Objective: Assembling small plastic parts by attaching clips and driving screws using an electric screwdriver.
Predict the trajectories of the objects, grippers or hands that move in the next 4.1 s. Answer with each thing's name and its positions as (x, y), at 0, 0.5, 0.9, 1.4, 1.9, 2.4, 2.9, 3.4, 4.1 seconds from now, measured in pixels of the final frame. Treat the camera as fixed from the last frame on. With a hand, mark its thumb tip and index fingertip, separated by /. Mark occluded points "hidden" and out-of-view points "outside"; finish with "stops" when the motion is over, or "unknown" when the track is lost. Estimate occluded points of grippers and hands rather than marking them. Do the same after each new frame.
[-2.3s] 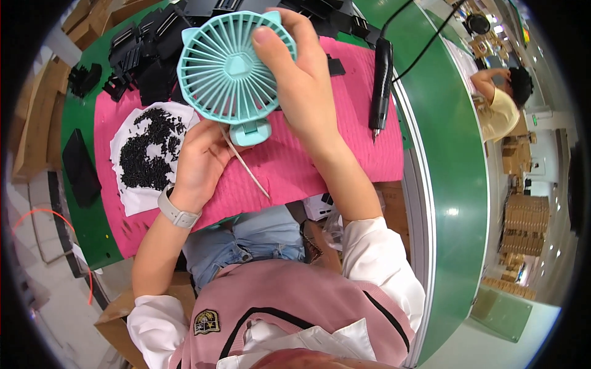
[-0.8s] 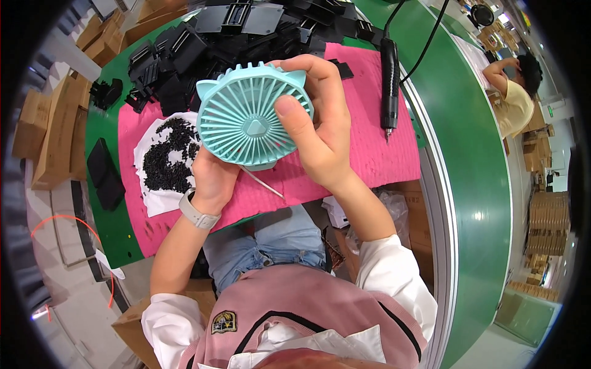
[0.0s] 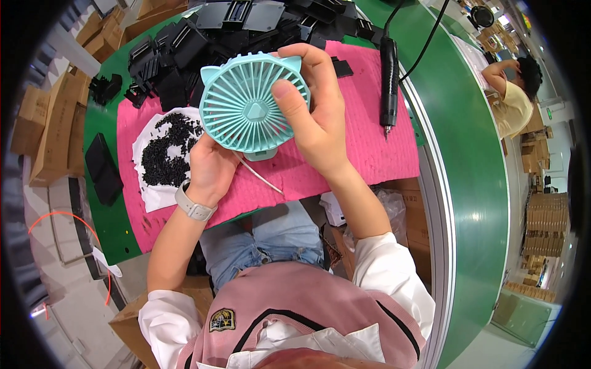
teal cat-ear handheld fan: (254, 107) (287, 123) (353, 73) (420, 116) (405, 67) (371, 53) stops
white charging cable: (259, 176) (264, 178) (302, 140) (325, 165) (350, 138) (358, 125) stops
left hand: (211, 121)/(234, 109) (220, 124)/(251, 110) (241, 126)/(264, 117) (325, 211)/(324, 206) (342, 116)/(344, 121) (355, 104)/(354, 110) (350, 117)/(349, 112) (371, 60)/(357, 21) (372, 45)/(366, 30)
right hand: (274, 84)/(285, 54) (313, 122)/(322, 88) (376, 67)/(387, 50) (463, 124)/(477, 90) (428, 72)/(444, 58) (386, 53)/(399, 44) (385, 58)/(396, 44) (384, 58)/(397, 43) (378, 63)/(397, 41)

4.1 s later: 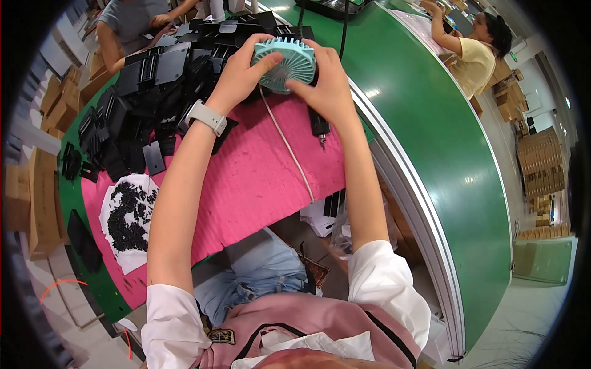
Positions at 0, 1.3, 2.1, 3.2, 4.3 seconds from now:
teal cat-ear handheld fan: (284, 65) (299, 82) (295, 80) (378, 112) (411, 144)
white charging cable: (288, 146) (318, 142) (313, 141) (334, 145) (392, 135)
left hand: (280, 54)/(273, 40) (295, 80)/(291, 54) (295, 73)/(290, 50) (291, 113)/(307, 80) (340, 152)/(346, 116)
right hand: (294, 70)/(307, 39) (356, 179)/(360, 176) (311, 67)/(316, 55) (376, 130)/(391, 69) (444, 135)/(432, 100)

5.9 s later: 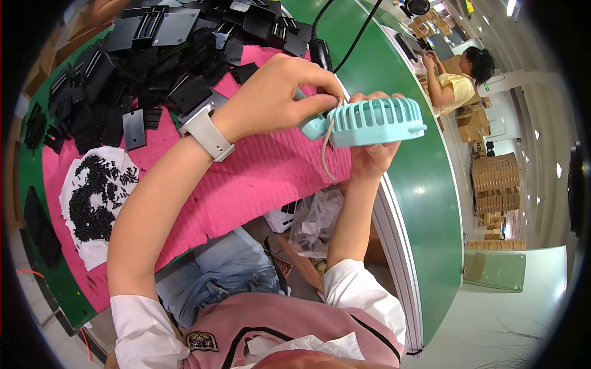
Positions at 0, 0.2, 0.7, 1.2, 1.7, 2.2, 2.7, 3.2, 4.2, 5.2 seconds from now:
teal cat-ear handheld fan: (374, 123) (389, 86) (325, 42) (334, 43) (338, 51) (263, 140) (248, 152) (282, 168) (365, 244) (404, 224)
white charging cable: (327, 138) (343, 96) (323, 124) (327, 122) (324, 132) (268, 187) (245, 209) (247, 218) hidden hidden
left hand: (330, 103)/(336, 96) (317, 84)/(325, 72) (288, 97)/(282, 71) (288, 96)/(282, 71) (302, 103)/(293, 81) (254, 216)/(242, 195) (240, 217)/(229, 193) (264, 231)/(245, 190) (275, 261)/(286, 256) (299, 221)/(304, 212)
right hand: (372, 147)/(395, 94) (388, 101)/(404, 78) (321, 54)/(347, 25) (330, 49)/(354, 26) (343, 55)/(361, 32) (266, 119)/(268, 101) (248, 147)/(259, 109) (276, 164)/(288, 118) (346, 212)/(323, 209) (410, 241)/(408, 214)

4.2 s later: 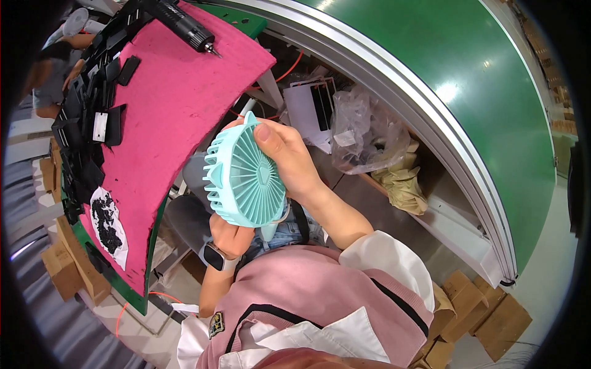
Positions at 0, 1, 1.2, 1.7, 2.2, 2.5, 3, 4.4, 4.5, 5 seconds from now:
teal cat-ear handheld fan: (248, 175) (371, 94) (378, 95) (188, 177) (115, 36) (142, 28) (142, 25) (109, 50) stops
black hinged plastic stand: hidden hidden hidden hidden hidden hidden hidden (55, 181) (65, 208) (91, 211)
left hand: (245, 209)/(251, 201) (317, 139)/(319, 126) (320, 120)/(331, 123) (144, 170)/(164, 148) (123, 175)/(122, 163) (142, 174)/(137, 167) (146, 177)/(141, 172) (70, 223)/(68, 216) (62, 224)/(65, 203) (83, 220)/(86, 203)
right hand: (257, 122)/(233, 133) (419, 126)/(415, 73) (434, 135)/(422, 79) (168, 234)/(160, 152) (104, 22)/(122, 5) (138, 13)/(149, 1) (131, 20)/outside (53, 176)/(52, 161) (66, 201)/(65, 186) (102, 166)/(95, 178)

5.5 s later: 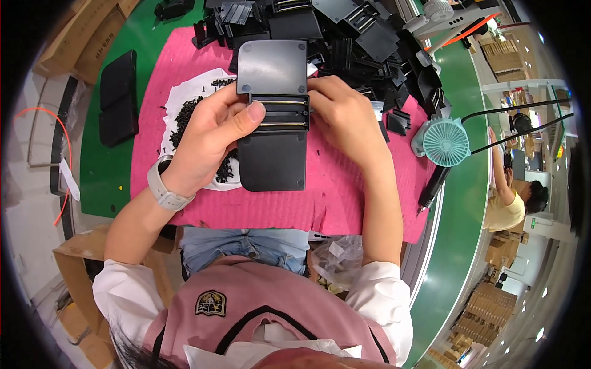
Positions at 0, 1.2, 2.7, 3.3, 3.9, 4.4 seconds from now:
black electric screwdriver: (435, 184) (435, 184) (460, 202) (458, 197) (458, 173) (457, 168)
black hinged plastic stand: (273, 115) (278, 129) (296, 175) stops
small black plastic clip: hidden (287, 131) (298, 175) (306, 178) stops
left hand: (260, 101)/(274, 90) (277, 133)/(286, 105) (284, 169)/(285, 144) (288, 175)/(293, 154) stops
right hand: (318, 110)/(310, 100) (291, 158)/(296, 127) (453, 196)/(458, 194) (454, 180)/(465, 178) (453, 153)/(462, 158) (457, 145)/(462, 152)

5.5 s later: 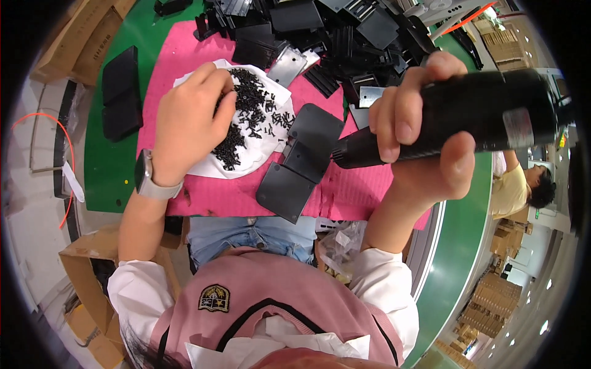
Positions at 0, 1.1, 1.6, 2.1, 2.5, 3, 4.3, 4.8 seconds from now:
black electric screwdriver: (443, 118) (413, 176) (412, 172) (407, 142) (415, 167) (421, 167) (421, 165) (417, 163)
left hand: (231, 95)/(228, 93) (291, 172)/(291, 161) (281, 150)/(281, 124) (287, 156)/(284, 137) (289, 154)/(285, 136) (237, 108)/(238, 98) (281, 151)/(289, 141) (282, 156)/(286, 143)
right hand: (472, 146)/(421, 37) (478, 223)/(481, 162) (439, 221)/(442, 146) (354, 172)/(372, 109) (345, 187)/(363, 126) (447, 203)/(452, 140) (485, 198)/(479, 145) (484, 194)/(477, 139)

